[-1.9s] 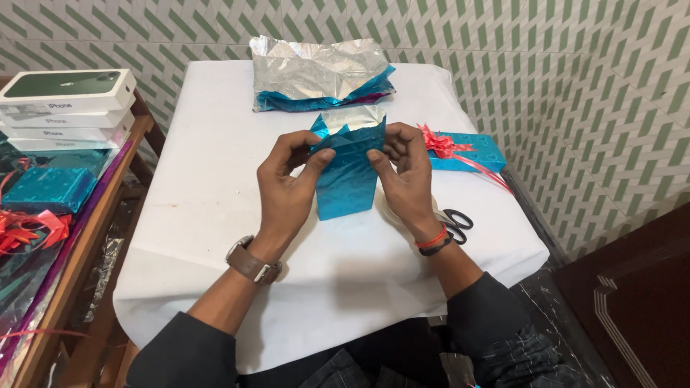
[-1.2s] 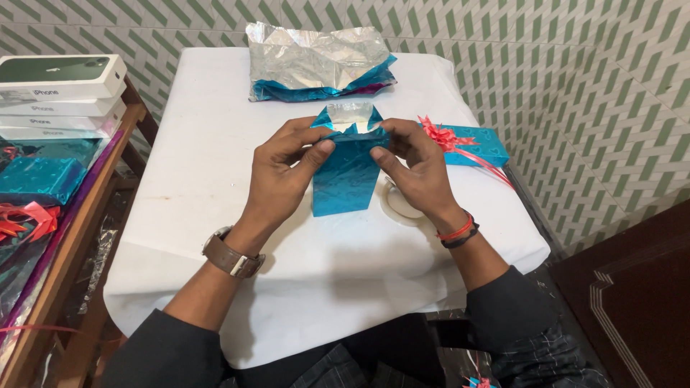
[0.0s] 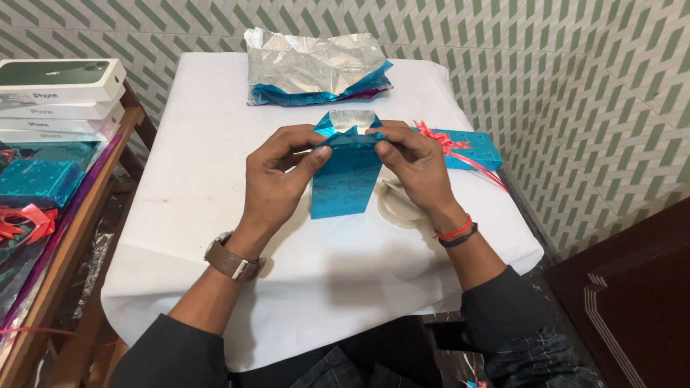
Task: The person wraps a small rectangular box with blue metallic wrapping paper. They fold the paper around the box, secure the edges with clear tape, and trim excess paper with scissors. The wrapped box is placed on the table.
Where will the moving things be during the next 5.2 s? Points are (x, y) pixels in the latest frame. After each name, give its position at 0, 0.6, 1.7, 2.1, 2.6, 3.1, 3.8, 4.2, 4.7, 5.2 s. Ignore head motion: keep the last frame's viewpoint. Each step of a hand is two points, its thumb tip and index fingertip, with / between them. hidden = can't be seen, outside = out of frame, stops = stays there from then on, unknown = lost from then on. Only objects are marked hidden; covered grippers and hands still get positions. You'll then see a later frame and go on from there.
left hand: (326, 154)/(324, 142) (325, 141)/(327, 130) (326, 138)/(291, 117) (323, 142)/(302, 121) (332, 157)/(328, 143) (325, 143)/(326, 131) (339, 170)/(336, 155) (330, 151)/(334, 144) (325, 142)/(319, 121) (326, 139)/(335, 134)
right hand: (380, 148)/(371, 138) (386, 137)/(379, 136) (383, 137)/(378, 132) (380, 143)/(386, 129) (381, 143)/(380, 137) (380, 139)/(379, 136) (386, 165)/(392, 154) (389, 150)/(382, 141) (380, 144)/(374, 129) (382, 137)/(375, 135)

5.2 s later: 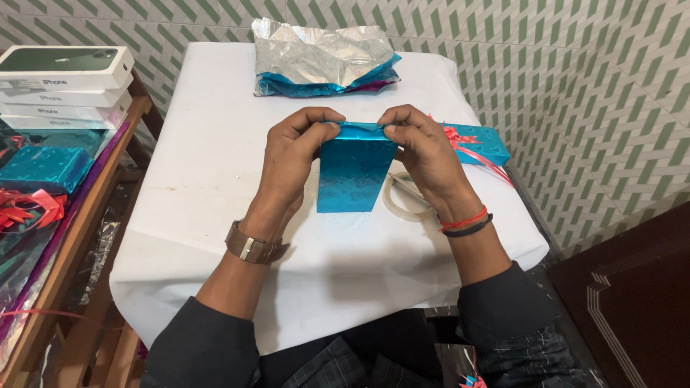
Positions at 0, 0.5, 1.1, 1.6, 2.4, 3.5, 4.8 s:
box in blue metallic wrapping paper: (354, 166) (353, 166) (354, 166) (366, 161) (373, 158) stops
roll of clear tape: (408, 197) (408, 197) (408, 197) (408, 197) (408, 197) (421, 192) (427, 173)
black-handled scissors: (418, 196) (418, 196) (418, 196) (418, 196) (427, 191) (454, 197) (465, 204)
left hand: (335, 128)/(343, 123) (332, 129)/(336, 124) (341, 136)/(340, 115) (355, 156)/(376, 116) (364, 167)/(380, 129) (364, 177)/(365, 147) (365, 178)/(363, 149)
right hand: (391, 127)/(383, 126) (391, 132)/(385, 127) (391, 128)/(387, 131) (393, 129)/(389, 129) (417, 196)/(423, 180) (439, 185)/(441, 172) (443, 178)/(434, 170)

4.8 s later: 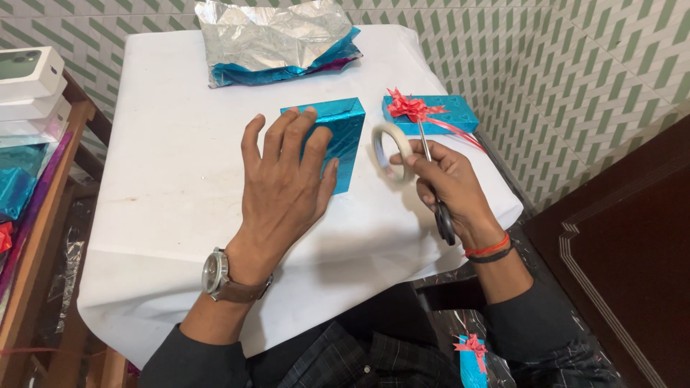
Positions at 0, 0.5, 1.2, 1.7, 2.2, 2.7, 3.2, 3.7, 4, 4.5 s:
roll of clear tape: (391, 153) (408, 129) (375, 145) (375, 151) (361, 163) (342, 176) (338, 179) stops
black-handled scissors: (433, 181) (408, 183) (374, 195) (370, 196) (361, 206) (379, 207) (413, 164) (387, 155) (393, 158) (381, 218)
left hand: (333, 165)/(326, 134) (337, 163)/(327, 129) (333, 157)/(337, 136) (331, 159)/(338, 149) (327, 159)/(328, 144) (325, 152)/(323, 144) stops
right hand: (412, 156)/(402, 148) (392, 177)/(397, 158) (362, 193)/(361, 169) (354, 197)/(356, 174) (347, 210)/(347, 190) (357, 205)/(357, 188) (402, 158)/(395, 159) (404, 153)/(381, 148) (390, 174)/(382, 153) (436, 214)/(357, 230)

